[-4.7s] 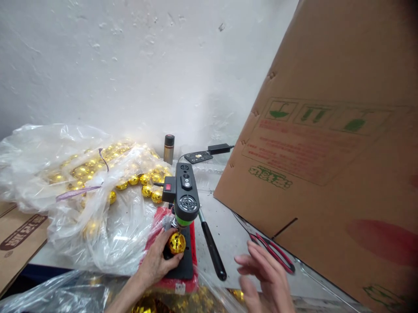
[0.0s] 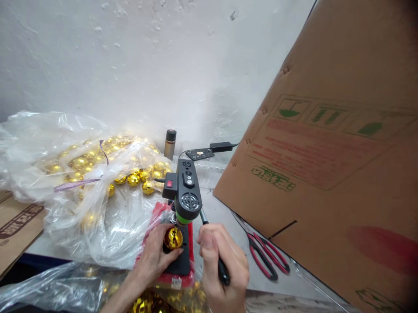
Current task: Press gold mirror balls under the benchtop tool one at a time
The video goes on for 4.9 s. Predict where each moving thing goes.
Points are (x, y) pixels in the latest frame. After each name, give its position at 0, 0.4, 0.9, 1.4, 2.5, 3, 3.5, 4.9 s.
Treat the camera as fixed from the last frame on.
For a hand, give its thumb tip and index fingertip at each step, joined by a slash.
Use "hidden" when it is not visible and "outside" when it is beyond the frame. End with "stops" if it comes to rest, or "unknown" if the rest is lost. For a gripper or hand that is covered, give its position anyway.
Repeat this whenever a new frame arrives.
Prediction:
gold mirror ball: (173, 237) (175, 240) (176, 240) (177, 240) (177, 239) (172, 268) hidden hidden
gold mirror ball: (148, 188) (148, 188) (148, 188) (148, 188) (148, 188) (148, 188) (147, 189) (175, 240)
press lever with black grip: (213, 245) (204, 245) (203, 239) (203, 238) (197, 246) (201, 242) (206, 237) (209, 243)
left hand: (178, 246)/(174, 228) (179, 249)/(177, 229) (179, 251)/(178, 230) (179, 252)/(178, 231) (180, 249)/(178, 228) (154, 230)/(153, 214) (155, 190)/(150, 188) (177, 253)/(176, 228)
right hand: (206, 233)/(199, 253) (203, 251)/(192, 268) (204, 254)/(192, 273) (204, 254)/(190, 273) (195, 262)/(185, 269) unknown

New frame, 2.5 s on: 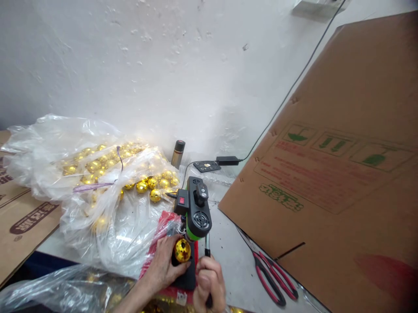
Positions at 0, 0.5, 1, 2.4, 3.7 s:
gold mirror ball: (182, 250) (175, 280) hidden hidden hidden
gold mirror ball: (155, 196) (155, 196) (156, 196) (183, 251) (182, 251)
press lever with black grip: (208, 259) (214, 255) (221, 250) (224, 256) (214, 256)
left hand: (184, 261)/(183, 238) (160, 238)/(159, 222) (162, 198)/(156, 195) (181, 265)/(180, 239) (180, 266)/(181, 239)

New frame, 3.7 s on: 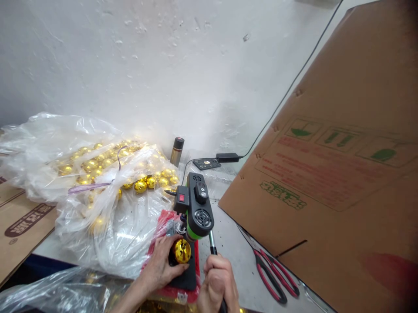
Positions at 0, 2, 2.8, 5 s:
gold mirror ball: (140, 186) (149, 201) (177, 247) (182, 251)
press lever with black grip: (215, 258) hidden (230, 260) (215, 254)
left hand: (181, 266)/(182, 239) (155, 197)/(152, 197) (178, 255)/(174, 236) (181, 263)/(181, 240)

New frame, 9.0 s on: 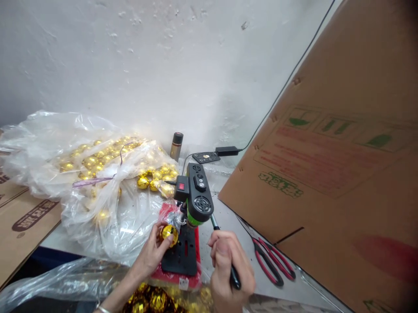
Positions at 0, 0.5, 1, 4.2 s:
gold mirror ball: (169, 235) (179, 236) (182, 240) hidden
left hand: (173, 233)/(168, 225) (182, 243)/(180, 226) (185, 250)/(183, 230) (146, 142)/(147, 138)
right hand: (218, 241)/(211, 262) (218, 245)/(209, 264) (220, 246)/(210, 265) (119, 265)/(136, 229)

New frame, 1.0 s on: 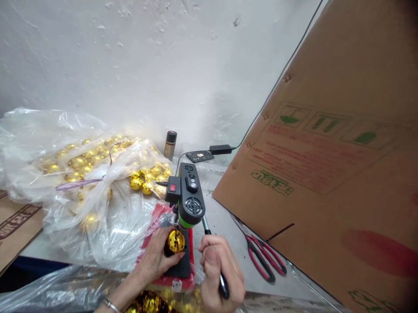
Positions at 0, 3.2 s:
left hand: (178, 251)/(176, 230) (135, 141)/(137, 137)
right hand: (210, 248)/(200, 270) (109, 270)/(127, 232)

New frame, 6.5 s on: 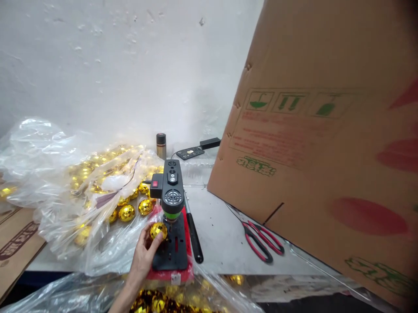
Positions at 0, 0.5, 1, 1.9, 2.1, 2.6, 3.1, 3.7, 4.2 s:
gold mirror ball: (158, 232) (166, 237) (171, 238) (175, 240) (175, 240) (176, 240) (175, 238) (173, 245) hidden
left hand: (158, 231)/(154, 224) (168, 243)/(163, 228) (172, 249)/(171, 229) (175, 253)/(175, 231) (175, 253)/(174, 230) (175, 253)/(175, 230) (176, 253)/(176, 229) (175, 262)/(170, 237) (153, 204)/(149, 203)

